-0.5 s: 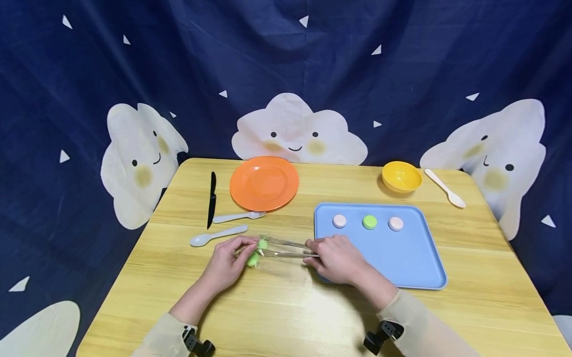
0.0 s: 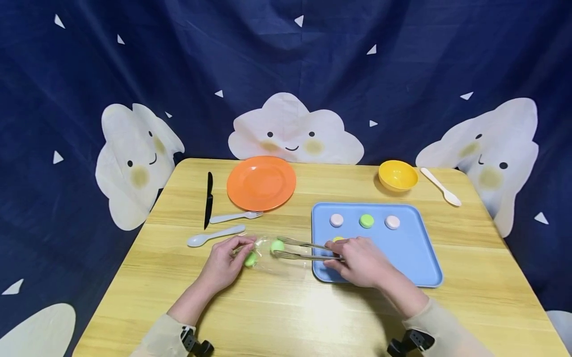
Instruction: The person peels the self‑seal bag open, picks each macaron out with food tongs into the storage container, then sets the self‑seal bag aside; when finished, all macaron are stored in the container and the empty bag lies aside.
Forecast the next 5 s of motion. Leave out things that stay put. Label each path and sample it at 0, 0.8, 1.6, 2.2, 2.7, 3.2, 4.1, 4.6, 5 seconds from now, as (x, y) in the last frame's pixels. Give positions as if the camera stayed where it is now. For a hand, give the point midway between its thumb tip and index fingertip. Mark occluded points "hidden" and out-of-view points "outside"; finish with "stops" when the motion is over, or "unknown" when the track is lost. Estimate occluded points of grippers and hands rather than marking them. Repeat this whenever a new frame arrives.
metal food tongs: (310, 251) (384, 248) (409, 257) (370, 251) (323, 251) (291, 254) (286, 252) (281, 256) (277, 258)
green macaron: (278, 246) (343, 234) (371, 242) stops
right hand: (323, 259) (398, 264) (424, 269) (383, 264) (334, 259) (305, 262) (300, 260) (298, 264) (292, 268)

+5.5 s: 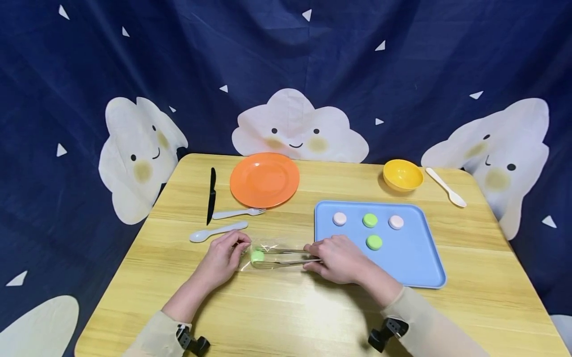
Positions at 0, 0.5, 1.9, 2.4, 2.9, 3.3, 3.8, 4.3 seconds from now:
metal food tongs: (290, 257) (316, 247) (429, 251) (443, 257) (445, 257) (464, 238) (477, 238) (469, 243)
clear self-seal bag: (274, 257) (273, 251) (277, 246) (277, 245) (277, 244) (277, 240) (280, 244) (282, 248)
green macaron: (257, 257) (283, 244) (387, 233) (402, 239) stops
left hand: (247, 245) (247, 244) (251, 245) (251, 246) (251, 246) (255, 246) (259, 248) (262, 251)
right hand: (307, 266) (333, 257) (442, 264) (458, 270) (459, 271) (475, 259) (485, 262) (477, 264)

